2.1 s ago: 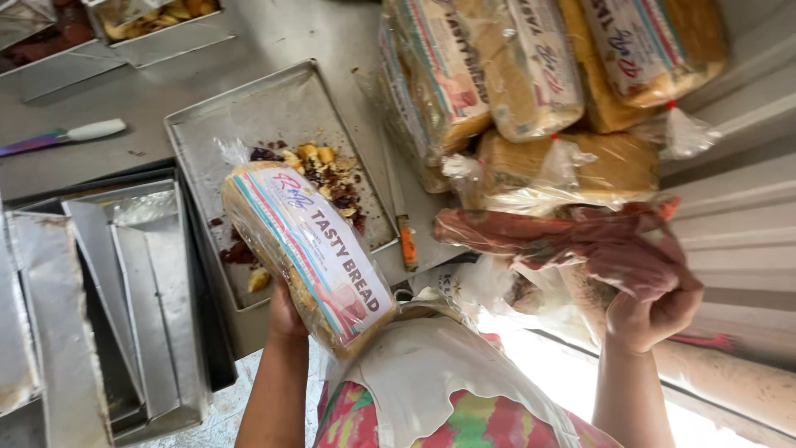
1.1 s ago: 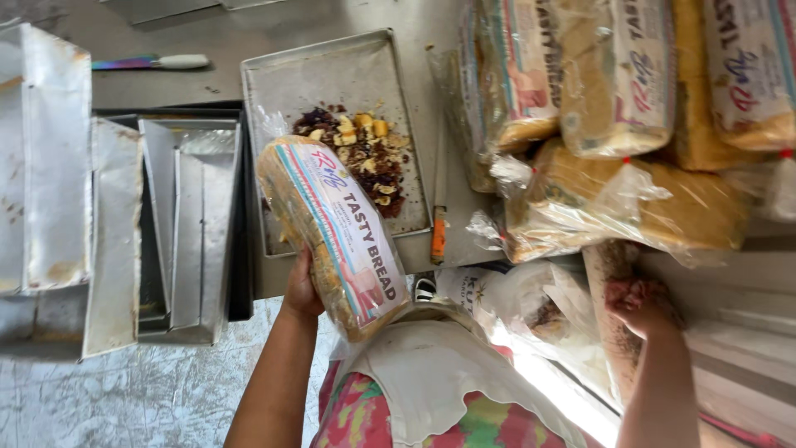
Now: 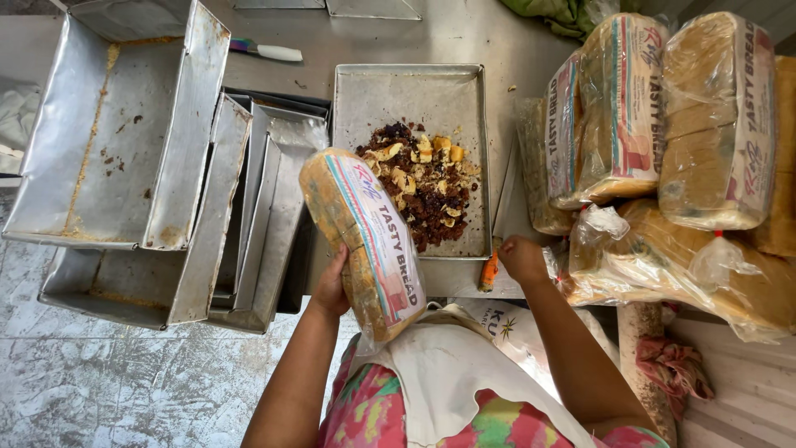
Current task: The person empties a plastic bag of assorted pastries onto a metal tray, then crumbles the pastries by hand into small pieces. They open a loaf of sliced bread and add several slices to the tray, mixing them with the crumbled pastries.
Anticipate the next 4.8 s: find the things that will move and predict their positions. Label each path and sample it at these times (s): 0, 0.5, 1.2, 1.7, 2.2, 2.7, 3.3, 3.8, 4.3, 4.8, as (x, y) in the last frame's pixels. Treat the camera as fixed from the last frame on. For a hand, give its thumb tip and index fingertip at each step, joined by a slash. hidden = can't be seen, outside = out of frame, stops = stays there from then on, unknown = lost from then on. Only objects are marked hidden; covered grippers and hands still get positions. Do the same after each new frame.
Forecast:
orange-handled bread knife: (498, 230) (500, 222) (514, 229) (528, 238) (496, 288) (527, 318) (508, 193) (491, 165) stops
Tasty Bread plastic bag: (364, 243) (382, 233) (478, 198) (486, 198) (474, 197) (478, 196) (471, 195) stops
sliced bread loaf: (361, 245) (378, 236) (478, 201) (485, 200) (474, 197) (477, 197) (471, 198) stops
left hand: (343, 244)/(369, 238) (364, 236)/(389, 234) (480, 202)/(454, 185) (486, 216)/(476, 227) (475, 216)/(472, 226) (461, 217)/(453, 227) (459, 231)/(459, 218) (451, 224)/(453, 218) (454, 218)/(455, 218) (459, 226)/(456, 224)
right hand: (498, 246)/(502, 244) (482, 267)/(507, 243) (506, 281)/(508, 267) (526, 296)/(519, 304) (494, 338)/(501, 341) (534, 386)/(531, 390) (489, 242)/(501, 218) (465, 223)/(468, 214) (461, 230)/(464, 205) (461, 233)/(473, 193)

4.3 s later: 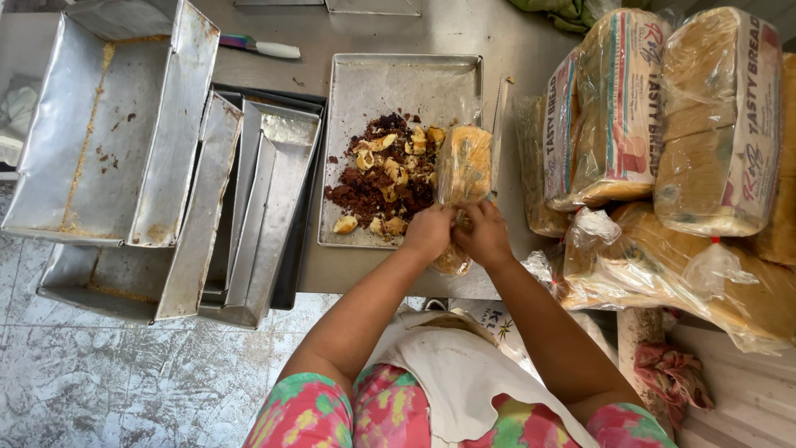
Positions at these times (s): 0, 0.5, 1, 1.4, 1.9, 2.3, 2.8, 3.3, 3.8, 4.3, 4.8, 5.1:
Tasty Bread plastic bag: (463, 189) (460, 195) (459, 203) (453, 216) (441, 218) (444, 214) (460, 36) (434, 60) (432, 100) (430, 111) (413, 121) (407, 119)
sliced bread loaf: (463, 193) (460, 199) (459, 207) (453, 218) (443, 219) (444, 218) (451, 48) (431, 70) (426, 112) (425, 117) (410, 126) (398, 120)
left hand: (447, 219)/(448, 218) (451, 227)/(448, 225) (452, 219)/(465, 192) (448, 211)/(441, 211) (403, 216)/(402, 197) (419, 177)/(420, 182) (431, 79)/(431, 71) (417, 102)/(421, 72) (393, 92)/(416, 70) (406, 99)/(426, 81) (401, 147)/(408, 138) (386, 161)/(392, 151)
right hand: (454, 231)/(458, 205) (453, 234)/(466, 193) (459, 234)/(460, 207) (475, 226)/(474, 223) (466, 200)/(477, 194) (481, 164)/(479, 159) (491, 88)/(490, 58) (459, 91)/(439, 69) (468, 108)/(457, 110) (425, 127)/(435, 89) (428, 163)/(424, 150) (417, 183)/(416, 172)

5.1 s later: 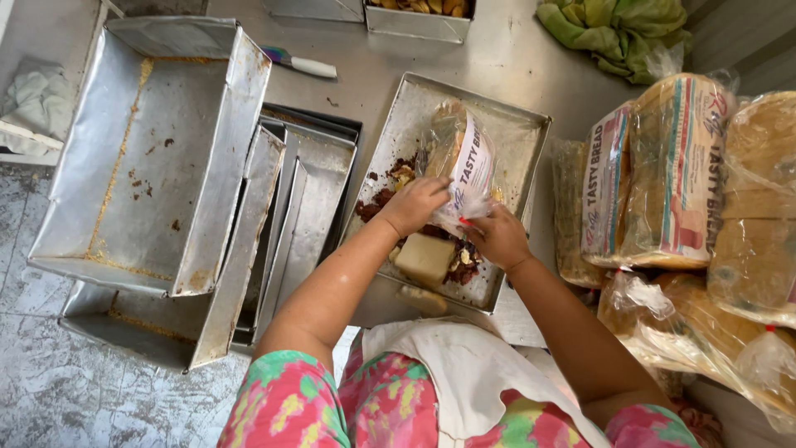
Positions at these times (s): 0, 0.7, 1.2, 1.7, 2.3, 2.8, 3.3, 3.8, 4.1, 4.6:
Tasty Bread plastic bag: (463, 168) (466, 162) (479, 141) (496, 141) (519, 116) (521, 121) (540, 148) (573, 165) (579, 252) outside
sliced bread loaf: (454, 168) (444, 181) (449, 174) (456, 180) (466, 179) (459, 188) (452, 187) (457, 179) (461, 164) (461, 164)
handful of white bread slices: (424, 261) (424, 261) (424, 261) (424, 261) (424, 261) (424, 261) (424, 261) (424, 261) (424, 261) (430, 238)
left hand: (437, 207)/(445, 197) (433, 162)/(433, 153) (451, 110)/(444, 113) (476, 109)/(465, 93) (504, 91)/(498, 95) (496, 78)/(484, 67) (491, 155)/(493, 138) (495, 156)/(492, 132) (494, 205)/(504, 192) (449, 277)/(454, 271)
right hand: (468, 232)/(468, 221) (472, 182)/(498, 148) (479, 163)/(499, 147) (493, 153)/(499, 138) (529, 130)/(532, 114) (535, 133)/(534, 121) (563, 144)/(553, 138) (599, 171)/(604, 162) (610, 253)/(605, 241) outside

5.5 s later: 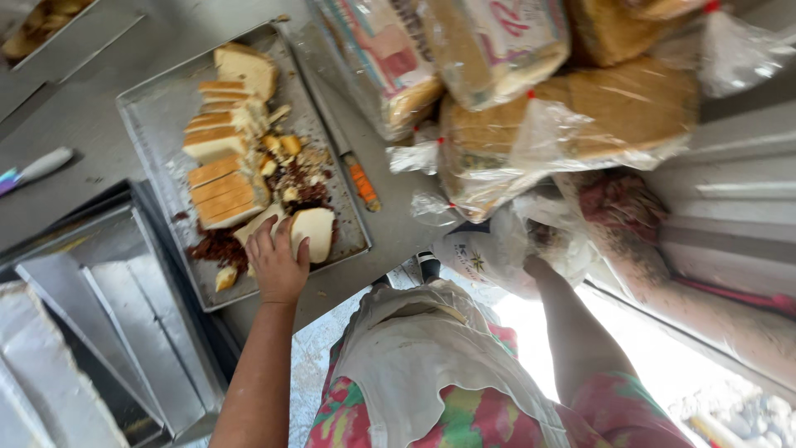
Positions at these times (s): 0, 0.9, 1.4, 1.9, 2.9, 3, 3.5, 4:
handful of white bread slices: (289, 233) (301, 241) (304, 237) (285, 214) (289, 209) (287, 207) (293, 215) (299, 220)
left hand: (306, 239)/(289, 220) (292, 289)/(274, 234) (294, 263)/(284, 229) (267, 233)/(255, 216) (258, 244)/(253, 219) (258, 234)/(253, 220) (268, 244)/(247, 222) (240, 223)/(250, 226)
right hand: (533, 257)/(539, 246) (314, 276)/(293, 230) (295, 277)/(274, 221) (279, 230)/(266, 209) (290, 215)/(274, 194) (285, 216)/(278, 197) (306, 217)/(285, 187) (307, 219)/(305, 204)

